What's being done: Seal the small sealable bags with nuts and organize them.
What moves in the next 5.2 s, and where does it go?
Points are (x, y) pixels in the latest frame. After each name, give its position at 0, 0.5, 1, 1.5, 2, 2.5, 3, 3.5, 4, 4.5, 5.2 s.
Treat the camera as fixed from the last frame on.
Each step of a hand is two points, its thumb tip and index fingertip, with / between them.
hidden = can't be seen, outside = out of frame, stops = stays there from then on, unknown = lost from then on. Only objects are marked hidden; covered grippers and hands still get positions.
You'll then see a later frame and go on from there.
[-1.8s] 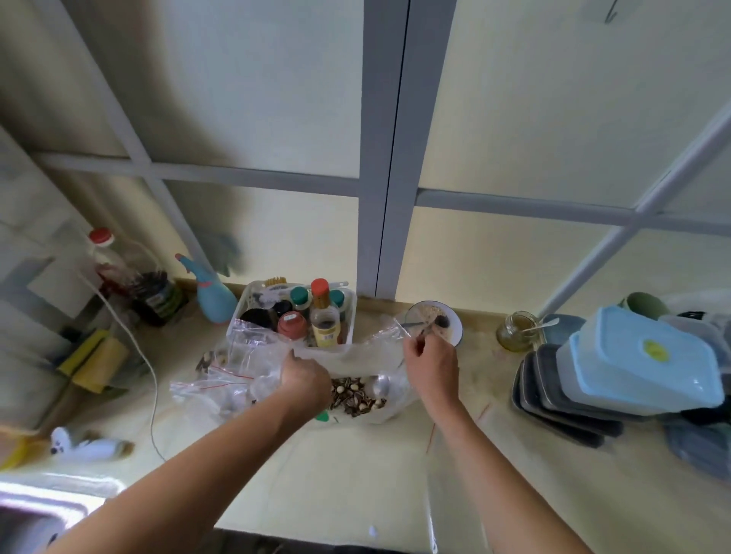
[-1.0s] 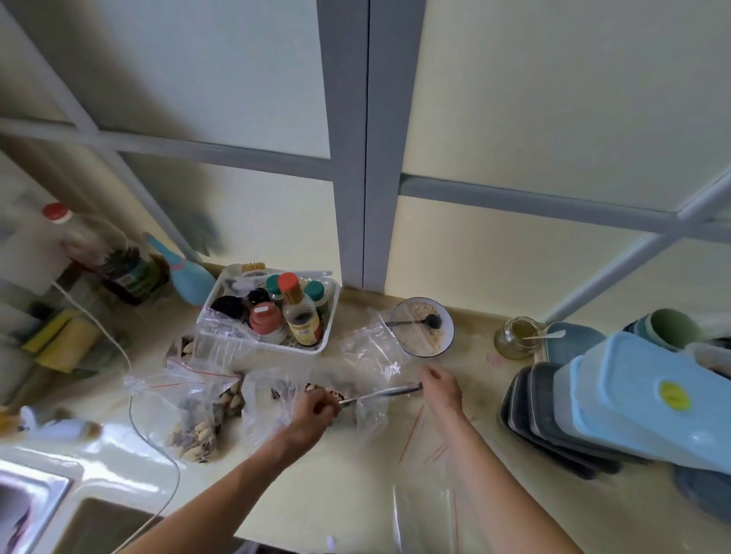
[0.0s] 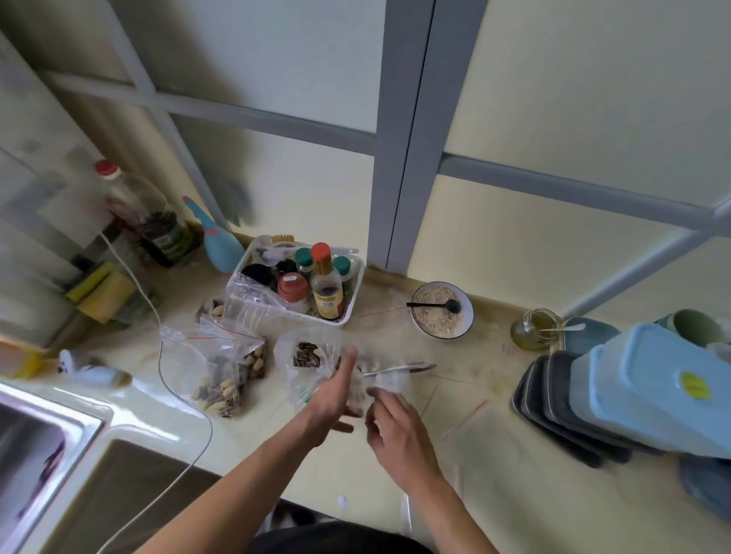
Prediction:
long metal spoon: (394, 370) (394, 370) (394, 370) (394, 370) (394, 370) (394, 370) (394, 370) (394, 370) (394, 370) (374, 372) (386, 358)
small clear zip bag with red seal: (368, 391) (359, 404) (358, 407) (363, 405) (362, 391) (355, 401) (345, 395) (353, 418) (348, 389) (306, 386) (257, 330)
left hand: (355, 349)/(366, 370) (351, 411)/(344, 409) (350, 412)/(351, 420) (355, 410)/(355, 420) (347, 417)/(340, 419) (341, 424)/(334, 425) (331, 384)/(321, 393) (373, 462)/(362, 368) (362, 412)/(340, 366) (342, 399)/(323, 383) (302, 342)/(285, 327)
right hand: (374, 423)/(368, 416) (384, 429)/(370, 413) (353, 425)/(356, 415) (369, 419)/(368, 423) (395, 390)/(396, 387) (377, 407)/(370, 413) (356, 430)/(345, 423) (366, 444)/(355, 447) (399, 380)/(389, 372) (406, 354)/(403, 363) (395, 336)/(398, 349)

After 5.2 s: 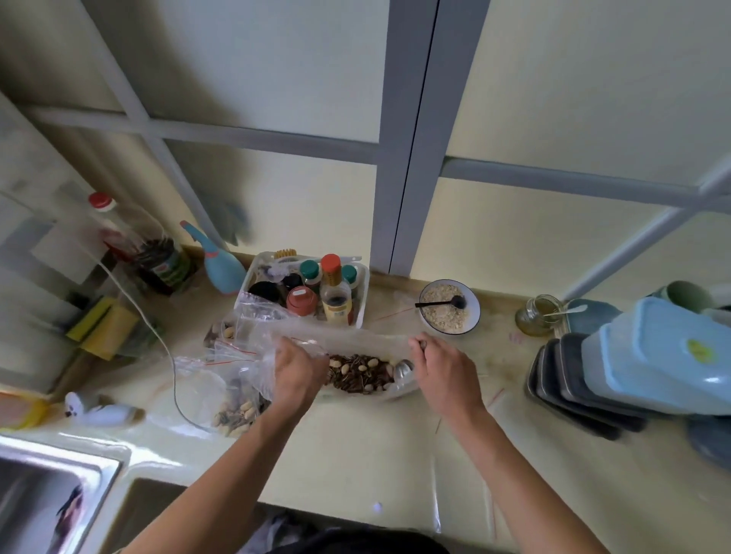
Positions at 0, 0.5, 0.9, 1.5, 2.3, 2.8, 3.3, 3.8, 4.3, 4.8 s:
large translucent plastic bag of nuts: (352, 363) (322, 365) (303, 350) (304, 377) (320, 385) (262, 394) (272, 433) (277, 431) (293, 407) (310, 396)
long metal spoon: (410, 360) (383, 366) (398, 357) (374, 370) (343, 386) (363, 402) (333, 412) (352, 416) (374, 394) (379, 379)
small clear zip bag with red seal: (280, 348) (273, 344) (318, 336) (368, 366) (274, 347) (319, 347) (289, 317) (288, 320) (299, 328) (279, 358)
left hand: (324, 355)/(306, 342) (313, 363)/(298, 333) (369, 370)/(338, 302) (411, 407)/(395, 347) (305, 378)/(286, 311) (351, 385)/(345, 317) (316, 344)/(306, 276) (332, 348)/(307, 281) (331, 370)/(313, 329) (301, 398)/(294, 362)
right hand: (417, 338)/(419, 350) (392, 357)/(396, 364) (396, 358)/(397, 363) (393, 376)/(406, 383) (352, 393)/(353, 399) (361, 394)/(360, 413) (353, 388)/(344, 405) (385, 384)/(371, 400) (412, 369)/(396, 384) (428, 349)/(410, 364)

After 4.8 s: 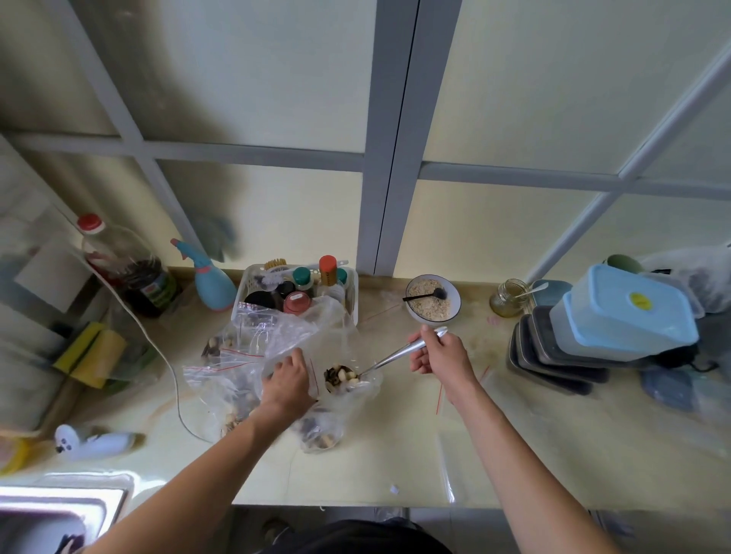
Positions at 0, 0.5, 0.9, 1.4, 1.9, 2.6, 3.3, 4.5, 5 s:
large translucent plastic bag of nuts: (328, 383) (337, 390) (335, 393) (331, 389) (321, 393) (337, 370) (366, 340) hidden hidden
long metal spoon: (388, 359) (373, 352) (340, 360) (340, 337) (352, 320) (371, 331) (384, 338) hidden hidden
small clear zip bag with red seal: (286, 360) (299, 362) (302, 355) (299, 354) (274, 351) (279, 320) (319, 320) hidden hidden
left hand: (311, 394)/(300, 362) (335, 382)/(317, 352) (337, 375)/(320, 362) (329, 372)/(326, 347) (302, 353)/(283, 345) (308, 320)/(281, 292) (352, 324)/(341, 327) unknown
right hand: (426, 329)/(412, 346) (406, 318)/(393, 337) (338, 360)/(330, 358) (350, 335)/(338, 335) (389, 297)/(374, 308) (368, 333)/(369, 341) (390, 321)/(392, 330) unknown

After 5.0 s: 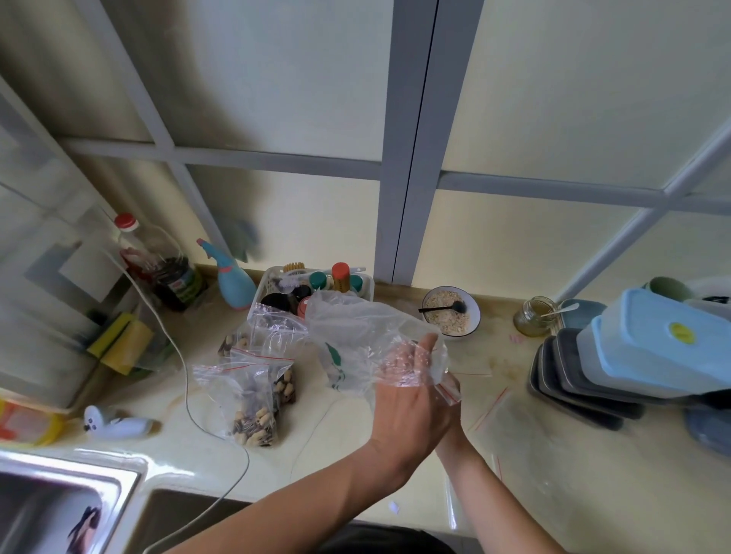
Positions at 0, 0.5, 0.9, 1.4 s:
large translucent plastic bag of nuts: hidden (354, 343) (381, 375) (363, 383)
long metal spoon: hidden (446, 368) (418, 368) (401, 355)
small clear zip bag with red seal: hidden (400, 357) (317, 341) (291, 389)

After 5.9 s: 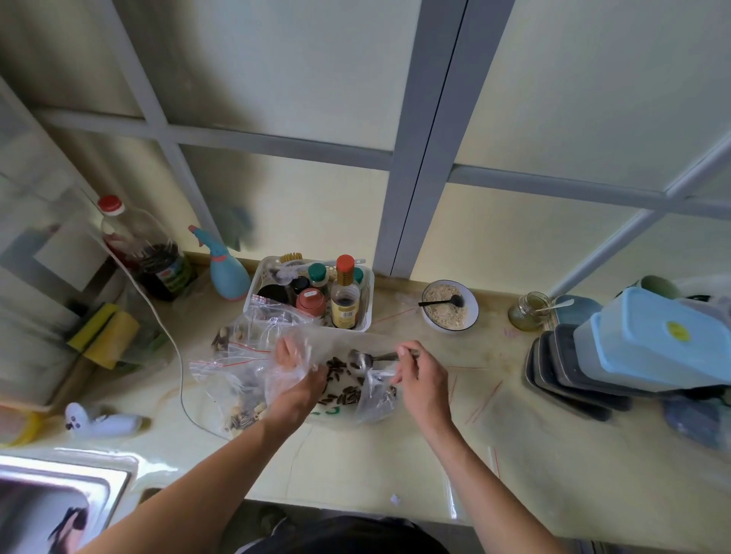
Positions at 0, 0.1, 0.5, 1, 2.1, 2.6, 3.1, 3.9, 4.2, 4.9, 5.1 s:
large translucent plastic bag of nuts: (343, 377) (344, 375) (352, 364) (346, 370) (340, 396) (340, 384) (349, 383) (347, 403) (341, 411) (338, 400) (341, 402)
long metal spoon: (383, 358) (370, 361) (348, 380) (387, 374) (348, 376) (370, 376) (353, 389) (351, 398) (359, 406) (397, 363) (388, 356)
small clear zip bag with red seal: hidden hidden (306, 348) (296, 347) (281, 378) (276, 356) (313, 336) (325, 318) (329, 330) (301, 364) (307, 360)
right hand: (405, 351)/(396, 356) (388, 357)/(378, 360) (354, 375)/(349, 379) (425, 353)/(409, 362) (367, 382)/(355, 384) (389, 345)/(387, 354) (363, 372)/(352, 365) (366, 379)/(356, 387) (394, 382)/(381, 390) (449, 332)/(432, 342) (438, 327)/(419, 336)

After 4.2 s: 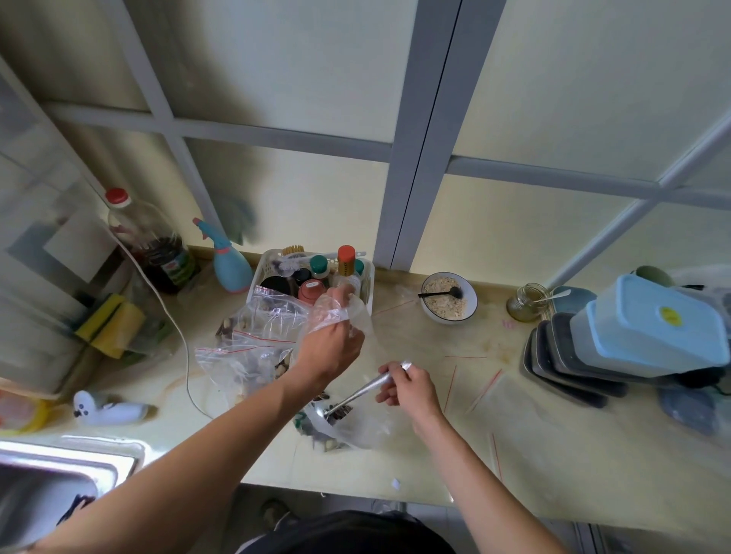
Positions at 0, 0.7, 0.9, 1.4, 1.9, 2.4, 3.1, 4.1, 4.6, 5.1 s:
large translucent plastic bag of nuts: (343, 394) (340, 387) (343, 388) (338, 386) (342, 384) (343, 385) (364, 369) (362, 369) (361, 369) hidden
long metal spoon: (361, 392) (398, 347) (388, 340) (348, 362) (397, 348) (385, 385) (408, 343) (374, 340) (360, 350) (402, 351)
small clear zip bag with red seal: (331, 316) (304, 352) (309, 348) (310, 347) (309, 335) (311, 338) (301, 355) (303, 357) (303, 357) hidden
left hand: (352, 329)/(351, 293) (330, 375)/(317, 338) (333, 380)/(319, 336) (334, 371)/(322, 353) (313, 363)/(305, 372) (317, 362)/(312, 378) (333, 357)/(318, 339) unknown
right hand: (395, 368)/(382, 376) (448, 317)/(431, 327) (437, 311)/(419, 320) (365, 361)/(350, 362) (452, 322)/(430, 328) (407, 363)/(397, 370) (417, 320)/(417, 334) (391, 323)/(383, 328) (380, 356)/(371, 355) (424, 326)/(423, 339)

